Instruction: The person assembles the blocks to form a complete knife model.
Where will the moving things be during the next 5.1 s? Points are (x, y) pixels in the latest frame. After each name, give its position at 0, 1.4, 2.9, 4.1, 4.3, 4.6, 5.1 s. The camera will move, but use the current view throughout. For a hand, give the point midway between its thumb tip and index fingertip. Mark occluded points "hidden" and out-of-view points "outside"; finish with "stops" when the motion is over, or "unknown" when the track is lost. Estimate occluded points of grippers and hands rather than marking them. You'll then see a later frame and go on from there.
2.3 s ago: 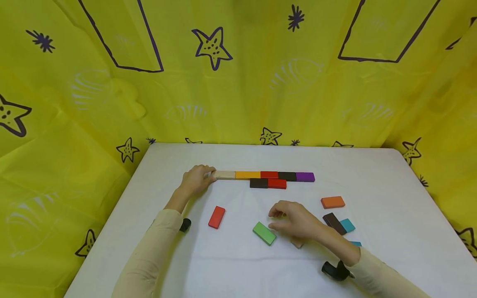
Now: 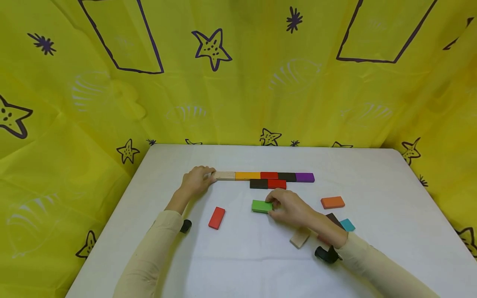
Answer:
green rectangular block: (262, 207) (266, 195) (277, 192) stops
right hand: (272, 209) (276, 197) (287, 196) (287, 195) (288, 198) (292, 211) (297, 228)

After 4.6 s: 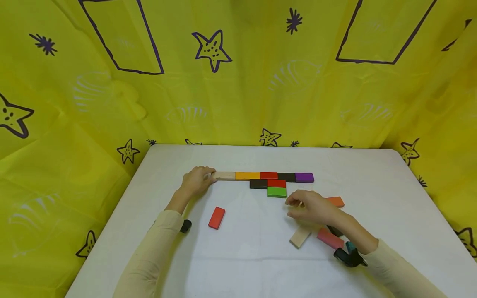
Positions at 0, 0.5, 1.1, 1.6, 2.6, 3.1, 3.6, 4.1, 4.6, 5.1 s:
natural wood rectangular block: (300, 238) (300, 238) (300, 236) (296, 235) (285, 219) (277, 211) (272, 201) (264, 196) (260, 191) (258, 192)
right hand: (291, 211) (297, 228) (306, 236) (304, 236) (294, 220) (285, 213) (279, 204) (272, 197) (267, 194) (265, 194)

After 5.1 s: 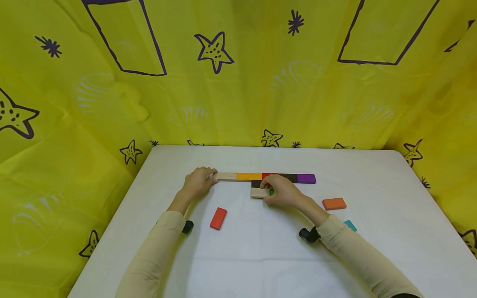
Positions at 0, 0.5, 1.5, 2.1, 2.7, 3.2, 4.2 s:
right hand: (267, 195) (267, 196) (267, 196) (256, 205) (232, 220) (221, 225) (229, 221)

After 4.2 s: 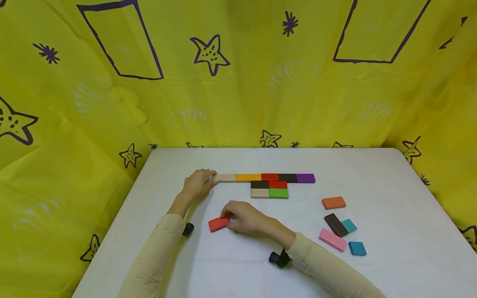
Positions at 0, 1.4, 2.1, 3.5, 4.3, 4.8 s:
red rectangular block: (219, 223) (257, 208) (261, 205) (260, 201) stops
left hand: (220, 178) (220, 177) (220, 178) (220, 178) (220, 176) (248, 185)
right hand: (229, 222) (266, 211) (270, 208) (266, 205) (284, 211) (305, 218)

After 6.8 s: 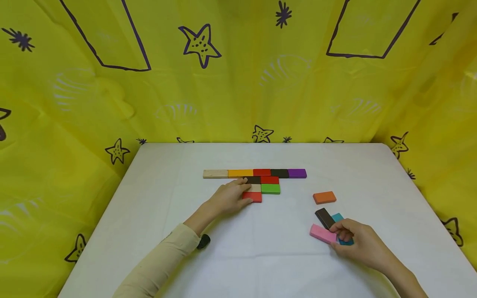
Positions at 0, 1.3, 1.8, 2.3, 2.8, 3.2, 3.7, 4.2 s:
pink rectangular block: (323, 234) (284, 207) (277, 204) (273, 201) (272, 199) stops
right hand: (334, 241) (297, 212) (287, 207) (283, 204) (282, 202) (281, 201) (278, 195) (277, 196)

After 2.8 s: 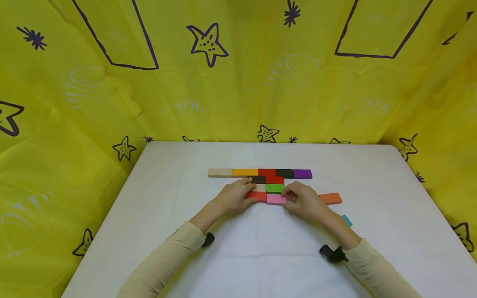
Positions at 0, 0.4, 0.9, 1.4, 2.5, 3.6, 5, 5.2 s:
right hand: (287, 203) (286, 201) (283, 195) (282, 196) (289, 197) (312, 195) (339, 201) (338, 201)

